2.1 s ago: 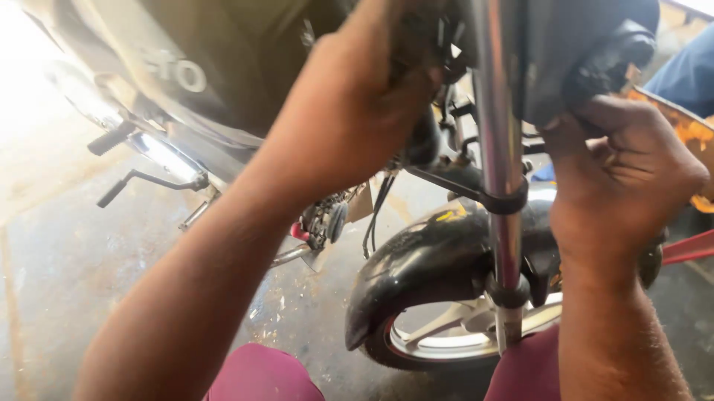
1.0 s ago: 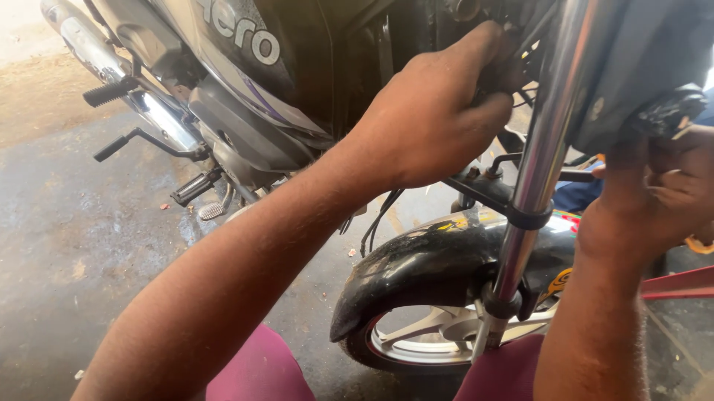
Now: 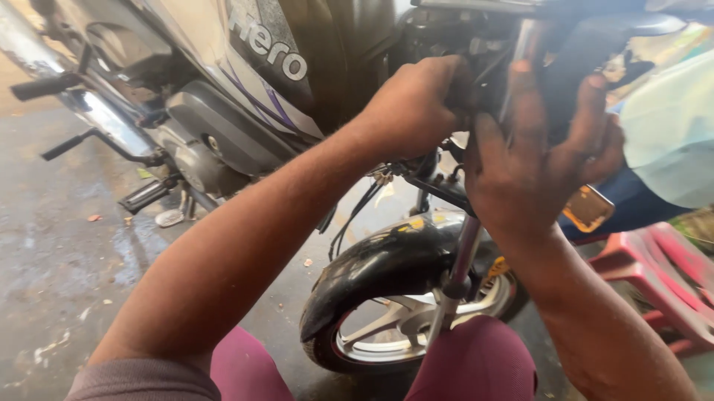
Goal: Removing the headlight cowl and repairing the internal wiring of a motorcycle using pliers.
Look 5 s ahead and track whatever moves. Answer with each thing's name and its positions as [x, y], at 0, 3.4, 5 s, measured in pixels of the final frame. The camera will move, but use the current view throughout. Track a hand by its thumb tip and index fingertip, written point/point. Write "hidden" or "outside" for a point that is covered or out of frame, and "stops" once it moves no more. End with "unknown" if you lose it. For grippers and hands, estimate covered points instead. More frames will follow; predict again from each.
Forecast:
right hand: [494, 138]/[496, 123] outside unknown

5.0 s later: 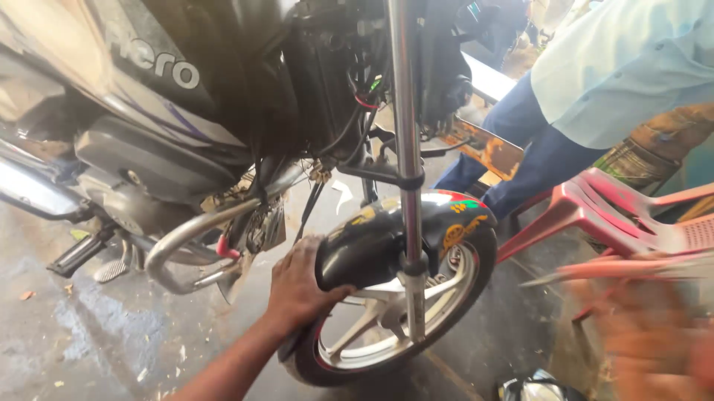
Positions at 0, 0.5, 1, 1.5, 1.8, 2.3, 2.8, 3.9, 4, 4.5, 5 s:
red-handled pliers: hidden [483, 253] [504, 276] [509, 233] [509, 239] [491, 260] [542, 258] [471, 181] [473, 182] [462, 162] [457, 163]
red and black wires: [367, 98] [367, 98] [348, 99] hidden hidden hidden hidden hidden hidden hidden hidden
left hand: [351, 290]/[316, 233] [391, 158]/[378, 136] [355, 105]/[364, 101] [332, 125]/[328, 135] [383, 80]/[387, 61] [328, 31]/[337, 17] [389, 92]/[419, 74] [420, 71]/[446, 103] [416, 75]/[432, 95] [396, 70]/[428, 74] [384, 67]/[432, 90]

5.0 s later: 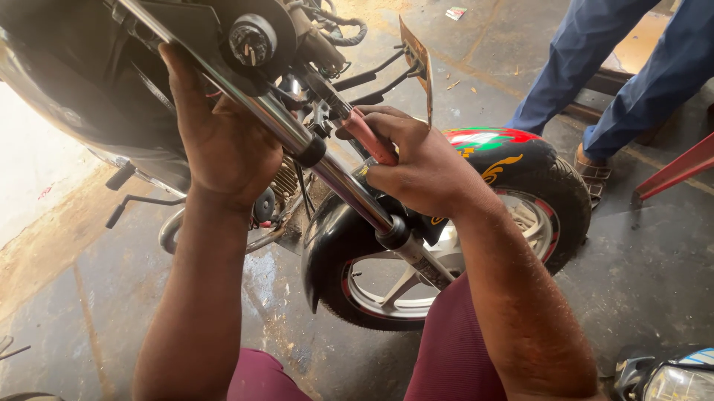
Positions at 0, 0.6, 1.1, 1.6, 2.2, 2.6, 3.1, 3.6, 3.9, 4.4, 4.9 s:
red-handled pliers: [348, 116] [349, 112] [357, 111] [358, 112] [363, 117] [366, 114] [383, 130] [391, 132] [395, 140] [405, 147] [405, 159]
left hand: [161, 57]/[271, 48] [168, 53]/[276, 49] [174, 60]/[272, 48] [188, 53]/[287, 48] [196, 54]/[285, 47] [248, 83]/[261, 65] [303, 38]/[318, 23] [336, 50]/[345, 21] [330, 34]/[338, 35] [335, 48]/[347, 49] [342, 48]/[355, 42]
right hand: [372, 173]/[350, 127] [377, 157]/[371, 131] [384, 163]/[373, 136] [379, 163]/[361, 123] [372, 146]/[375, 149] [377, 159]/[371, 152] [388, 179]/[392, 172] [394, 185]/[399, 175] [398, 193]/[397, 176] [405, 196]/[401, 183] [410, 200]/[392, 159]

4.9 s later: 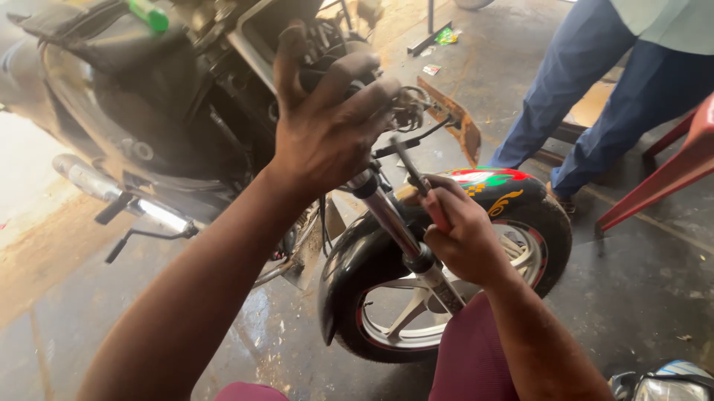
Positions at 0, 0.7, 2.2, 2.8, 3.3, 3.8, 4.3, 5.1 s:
red-handled pliers: [426, 195] [428, 278] [387, 187] [390, 170] [407, 139] [418, 154] [422, 144] [420, 146]
left hand: [376, 111]/[386, 105] [366, 94]/[360, 106] [360, 92]/[371, 96] [361, 94]/[370, 99] [380, 104]/[377, 115] [392, 103]/[402, 104] [400, 111]/[402, 114] [391, 107]/[385, 99]
right hand: [436, 231]/[415, 196] [412, 296]/[422, 277] [371, 235]/[374, 183] [387, 207]/[406, 155] [404, 191]/[416, 142] [416, 181]/[414, 166] [425, 177]/[430, 146] [430, 200]/[422, 188]

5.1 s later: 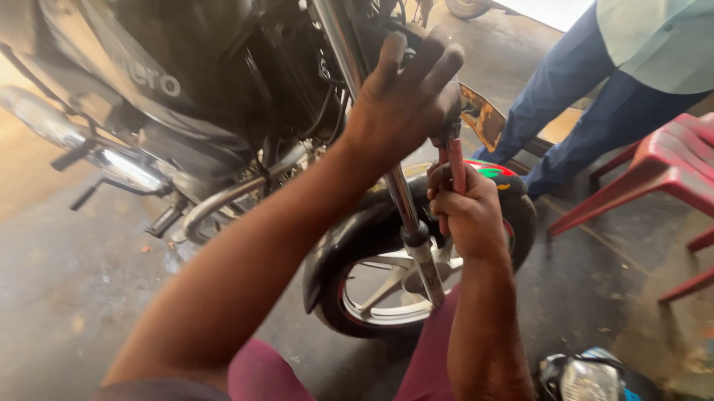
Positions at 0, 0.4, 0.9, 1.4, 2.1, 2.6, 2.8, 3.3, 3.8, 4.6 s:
red-handled pliers: [453, 147] [453, 153] [549, 217] [447, 333] [329, 384] stops
red and black wires: hidden hidden hidden hidden [286, 96] [286, 96] [286, 96] [304, 114] [304, 114] [298, 104]
left hand: [434, 101]/[431, 91] [464, 126]/[454, 98] [443, 145]/[480, 69] [407, 101]/[413, 94] [341, 164]/[324, 131] [311, 151]/[306, 129] [318, 154]/[306, 114] [318, 128]/[328, 115] [315, 159]/[311, 153] [309, 126]/[306, 100]
right hand: [439, 201]/[435, 188] [428, 203]/[433, 183] [497, 250]/[534, 203] [452, 355]/[435, 337] [390, 163]/[408, 152] [376, 95]/[377, 86] [367, 103]/[361, 91] [376, 116]/[365, 103] [374, 112]/[372, 118] [348, 110]/[337, 98]

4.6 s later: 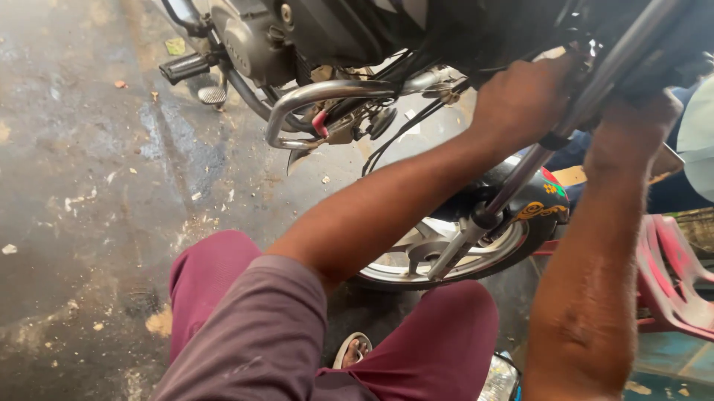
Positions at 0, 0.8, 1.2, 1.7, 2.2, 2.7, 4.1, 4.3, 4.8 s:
red and black wires: [582, 53] [581, 56] [583, 52] [566, 52] [586, 47] [606, 45] [599, 38] [596, 43] [604, 36]
left hand: [571, 80]/[583, 54] [583, 75]/[569, 81] [584, 60]/[576, 65] [563, 66]/[560, 70] [579, 57]/[574, 55] [600, 44]/[584, 41] [588, 46]/[584, 36] [584, 49]/[588, 37] [589, 47]/[593, 38]
right hand: [605, 93]/[607, 76] [597, 94]/[601, 82] [595, 124]/[609, 113] [571, 56]/[587, 42] [593, 65]/[599, 52] [601, 54]/[608, 64] [611, 51]/[604, 63] [605, 52]/[602, 63] [601, 44]/[602, 55]

